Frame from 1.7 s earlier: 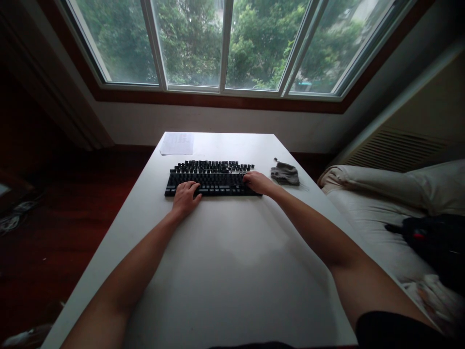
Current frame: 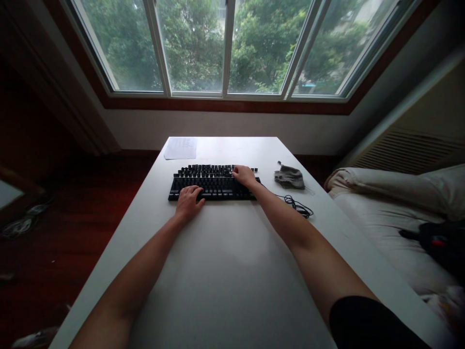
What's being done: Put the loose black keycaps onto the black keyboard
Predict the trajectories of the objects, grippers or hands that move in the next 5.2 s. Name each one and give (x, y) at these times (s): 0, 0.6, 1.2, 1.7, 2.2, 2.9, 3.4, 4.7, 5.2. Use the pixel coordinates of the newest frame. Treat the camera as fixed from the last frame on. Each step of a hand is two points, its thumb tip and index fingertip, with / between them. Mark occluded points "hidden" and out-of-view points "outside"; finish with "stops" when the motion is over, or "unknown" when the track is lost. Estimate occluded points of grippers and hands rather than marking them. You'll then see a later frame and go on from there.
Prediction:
black keycap: hidden (229, 174) (231, 182) (229, 187) hidden hidden hidden hidden hidden
left hand: (203, 199)/(204, 190) (202, 199)/(203, 189) (202, 199)/(203, 189) (203, 199)/(203, 189) (214, 205)/(218, 194) (226, 203)/(230, 190) (221, 201)/(226, 192) (197, 185)/(203, 183) (197, 185)/(201, 185)
right hand: (233, 173)/(235, 174) (229, 177)/(230, 175) (233, 184)/(232, 184) (231, 188)/(230, 188) (230, 191)/(229, 185) (230, 198)/(228, 189) (234, 198)/(231, 192) (228, 204)/(225, 191) (229, 202)/(225, 191)

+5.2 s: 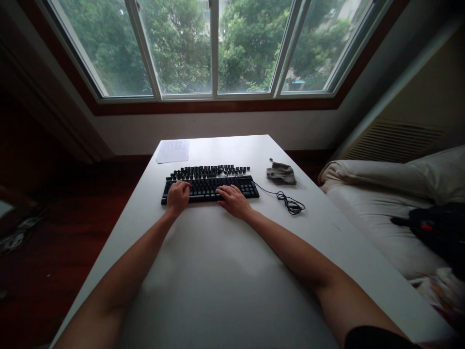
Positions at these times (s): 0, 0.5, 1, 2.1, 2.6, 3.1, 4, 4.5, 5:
black keycap: hidden hidden (214, 174) (212, 177) (210, 186) (211, 186) (210, 186) hidden hidden
left hand: (187, 188)/(191, 187) (196, 204)/(197, 194) (194, 205)/(194, 195) (190, 203)/(191, 192) stops
right hand: (220, 203)/(216, 192) (219, 185)/(218, 182) (214, 176)/(213, 173) (213, 178)/(212, 176) (212, 188)/(213, 188) (213, 188)/(213, 188) (212, 186)/(213, 188) (211, 177)/(210, 174) (210, 177)/(209, 175)

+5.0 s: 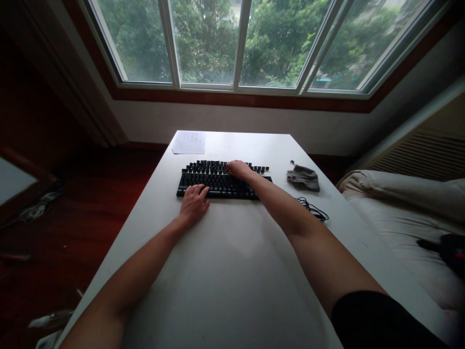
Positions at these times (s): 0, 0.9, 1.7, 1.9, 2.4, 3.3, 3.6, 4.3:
black keycap: (228, 172) (226, 184) (225, 183) hidden hidden hidden hidden hidden
black keycap: hidden hidden hidden hidden hidden (226, 169) (226, 170) (222, 182)
right hand: (230, 174)/(228, 171) (229, 186)/(229, 186) (229, 188)/(229, 188) (222, 176)/(229, 179) (217, 171)/(226, 173) (226, 172)/(225, 170) (227, 172)/(225, 170) (224, 184)/(222, 184)

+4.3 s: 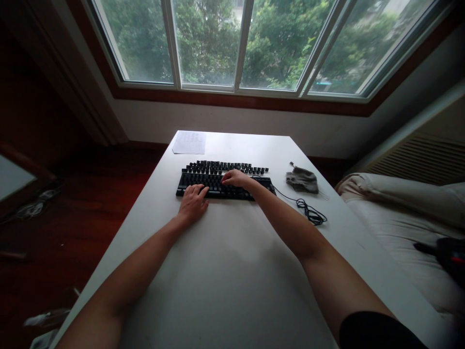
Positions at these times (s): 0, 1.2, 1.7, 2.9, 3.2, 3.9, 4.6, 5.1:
black keycap: hidden hidden hidden hidden hidden (220, 171) (217, 181) (217, 181)
right hand: (223, 184)/(222, 184) (223, 185)/(221, 184) (222, 186)/(222, 185) (221, 185)/(222, 184) (222, 185)/(222, 183) (219, 171)/(223, 172) (217, 183)/(219, 183) (218, 183)/(220, 184)

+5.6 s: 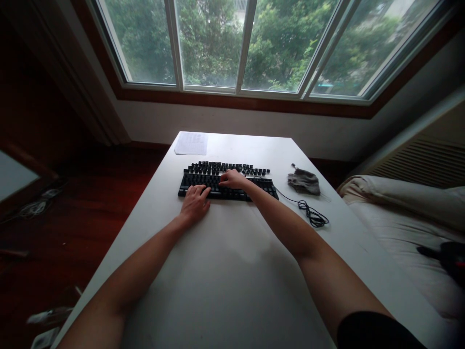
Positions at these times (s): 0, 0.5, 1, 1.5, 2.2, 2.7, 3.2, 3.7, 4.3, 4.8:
left hand: (209, 201)/(211, 189) (209, 201)/(212, 189) (208, 201)/(212, 189) (209, 201)/(211, 189) (209, 201)/(211, 189) (210, 201)/(211, 189) (211, 198)/(213, 190) (218, 174)/(220, 172) stops
right hand: (220, 185)/(222, 184) (220, 185)/(218, 184) (218, 186)/(218, 185) (219, 185)/(219, 185) (218, 183)/(220, 183) (222, 182)/(221, 177) (222, 185)/(223, 180) (229, 196)/(228, 186) stops

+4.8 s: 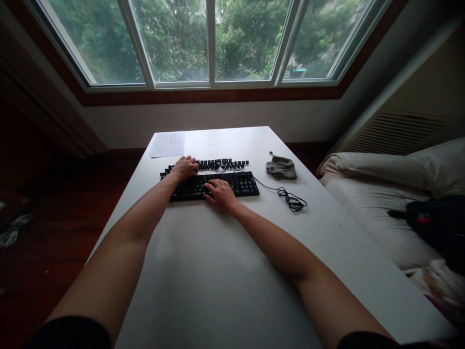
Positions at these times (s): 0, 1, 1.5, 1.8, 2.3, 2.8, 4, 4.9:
black keycap: (196, 168) (195, 181) (194, 184) (195, 183) (194, 184) (194, 184) hidden hidden
left hand: (195, 173)/(198, 171) (195, 184)/(194, 184) (195, 185)/(194, 185) (195, 186)/(195, 185) (194, 185)/(194, 185) (194, 187)/(195, 186) (200, 196)/(198, 181) (200, 177)/(197, 174)

